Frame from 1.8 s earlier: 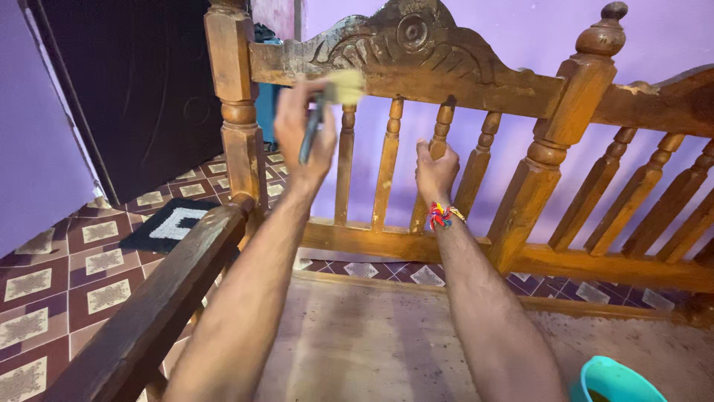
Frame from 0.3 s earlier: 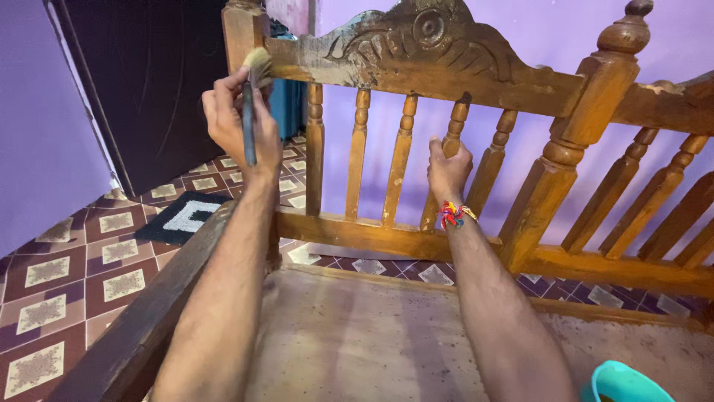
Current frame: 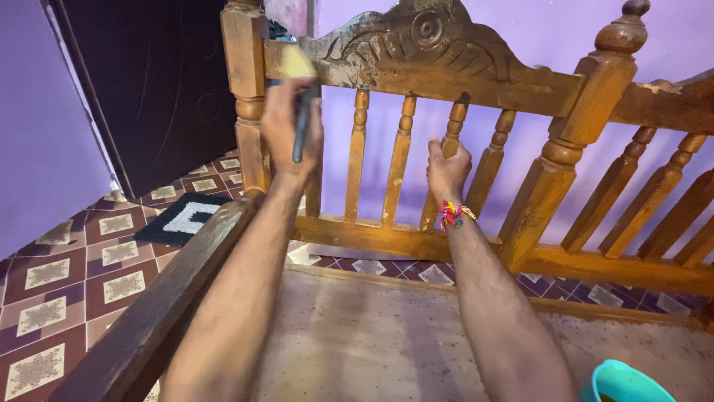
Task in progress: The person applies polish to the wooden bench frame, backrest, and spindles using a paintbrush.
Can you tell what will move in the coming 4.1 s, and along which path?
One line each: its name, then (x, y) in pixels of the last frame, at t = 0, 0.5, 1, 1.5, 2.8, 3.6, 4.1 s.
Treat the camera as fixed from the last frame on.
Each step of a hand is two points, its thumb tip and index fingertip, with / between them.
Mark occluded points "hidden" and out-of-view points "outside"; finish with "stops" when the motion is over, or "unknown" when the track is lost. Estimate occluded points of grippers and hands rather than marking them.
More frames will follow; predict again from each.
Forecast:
paintbrush with dark handle: (303, 98) (307, 92) (331, 75) (412, 69) (346, 82) (375, 96) (266, 80)
left hand: (307, 97)/(303, 80) (311, 88)/(303, 64) (344, 72)/(340, 53) (425, 68)/(416, 42) (353, 79)/(346, 58) (382, 92)/(375, 74) (266, 69)/(259, 56)

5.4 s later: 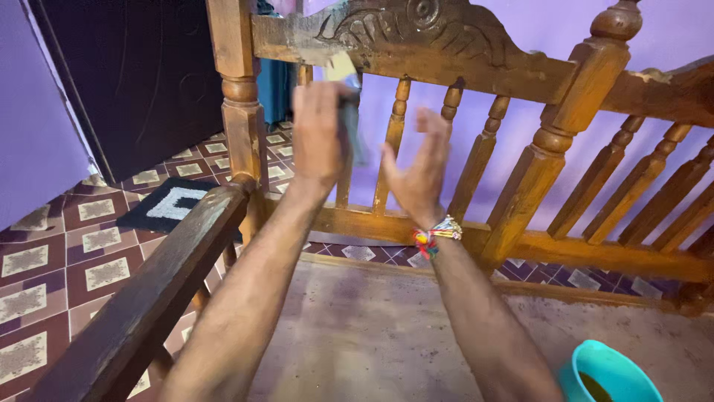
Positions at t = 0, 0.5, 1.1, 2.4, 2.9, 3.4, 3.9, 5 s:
paintbrush with dark handle: (349, 103) (376, 112) (394, 42) (364, 60) (358, 68) (384, 56) (396, 62) (420, 49)
left hand: (338, 108)/(344, 90) (349, 114)/(346, 94) (356, 139)/(340, 115) stops
right hand: (393, 140)/(436, 109) (364, 116)/(369, 97) (390, 44)/(395, 16) (361, 66)/(359, 41) (350, 72)/(346, 51) (383, 62)/(376, 41) (389, 61)/(393, 39) (407, 54)/(413, 29)

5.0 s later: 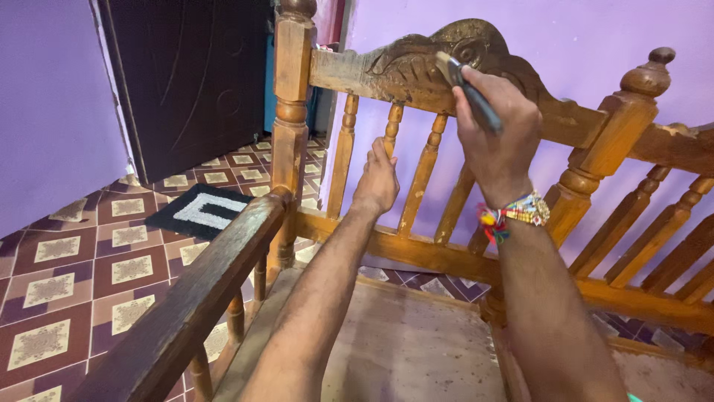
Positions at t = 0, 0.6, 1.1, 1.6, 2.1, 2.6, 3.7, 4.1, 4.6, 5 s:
paintbrush with dark handle: (469, 89) (440, 95) (522, 68) (431, 104) (493, 82) (483, 103) (492, 110) (438, 122) (488, 130) (449, 129)
right hand: (456, 93)/(464, 72) (436, 100)/(441, 79) (514, 71)/(525, 51) (425, 105)/(421, 92) (502, 87)/(503, 70) (473, 101)/(474, 87) (487, 103)/(489, 91) (433, 138)/(430, 126) (480, 134)/(484, 129) (442, 143)/(441, 131)

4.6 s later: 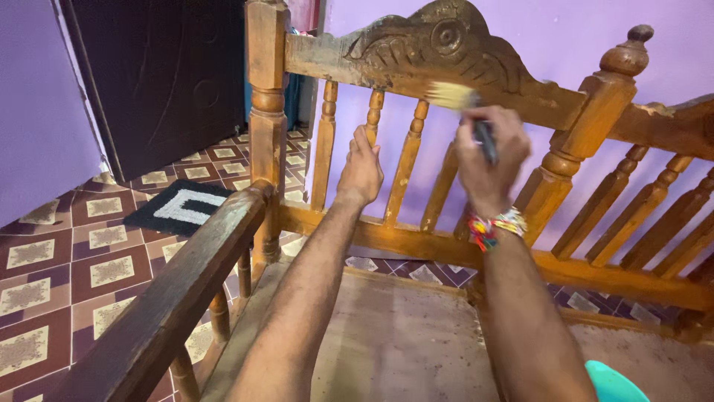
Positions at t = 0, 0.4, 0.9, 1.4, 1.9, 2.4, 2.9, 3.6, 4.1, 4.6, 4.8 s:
paintbrush with dark handle: (474, 114) (434, 114) (523, 101) (512, 74) (513, 87) (524, 94) (508, 81) (573, 106) (542, 116) (496, 137) (554, 119)
right hand: (466, 118)/(469, 113) (428, 129)/(426, 117) (515, 101)/(527, 89) (506, 68)/(524, 44) (508, 83)/(527, 62) (516, 96)/(528, 76) (501, 88)/(510, 62) (558, 108)/(576, 80) (528, 122)/(538, 97) (492, 139)/(496, 120) (552, 122)/(554, 105)

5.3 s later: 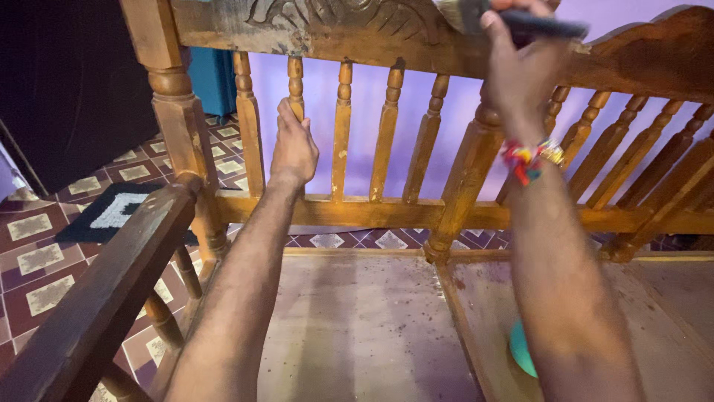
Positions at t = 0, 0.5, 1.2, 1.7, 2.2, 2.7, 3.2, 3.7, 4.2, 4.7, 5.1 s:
paintbrush with dark handle: (508, 19) (487, 94) (402, 109) (401, 84) (439, 76) (350, 111) (408, 147) (430, 151) (471, 142) (445, 136) (457, 137)
left hand: (307, 123)/(286, 100) (308, 126)/(289, 101) (309, 123)/(288, 98) (309, 123)/(288, 99) (310, 124)/(288, 100) (305, 138)/(286, 119) (307, 161)/(287, 145) (309, 176)/(289, 155) (310, 184)/(288, 157) stops
right hand: (490, 27)/(496, 14) (484, 96)/(489, 98) (401, 115)/(408, 106) (391, 92)/(396, 87) (431, 77)/(436, 73) (346, 120)/(346, 111) (404, 162)/(408, 148) (425, 173)/(427, 157) (474, 175)/(480, 150) (455, 170)/(462, 142) (457, 172)/(469, 148)

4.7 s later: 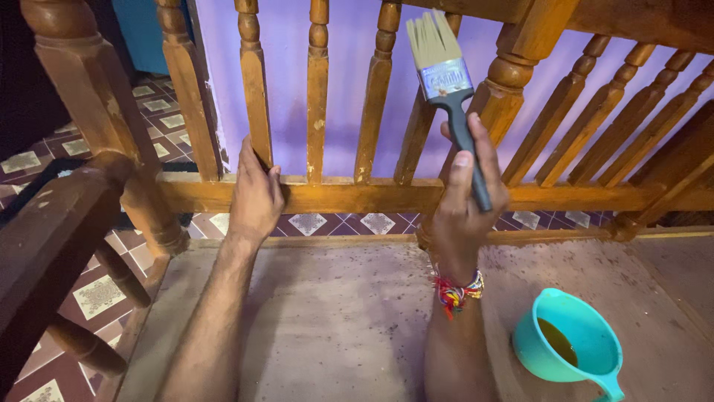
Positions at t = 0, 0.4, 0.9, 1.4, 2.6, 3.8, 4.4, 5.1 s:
paintbrush with dark handle: (452, 106) (466, 107) (484, 110) (476, 117) (443, 114) (395, 88) (398, 97) (435, 103)
left hand: (277, 168)/(249, 132) (276, 169)/(249, 134) (275, 167)/(249, 130) (277, 168)/(249, 133) (275, 169)/(247, 133) (410, 84)/(401, 40) (417, 91)/(420, 56) (442, 92)/(464, 68)
right hand: (465, 151)/(475, 114) (464, 153)/(480, 121) (482, 148)/(503, 117) (480, 154)/(494, 126) (439, 156)/(447, 130) (407, 158)/(442, 132) (395, 166)/(418, 146) (396, 166)/(413, 143)

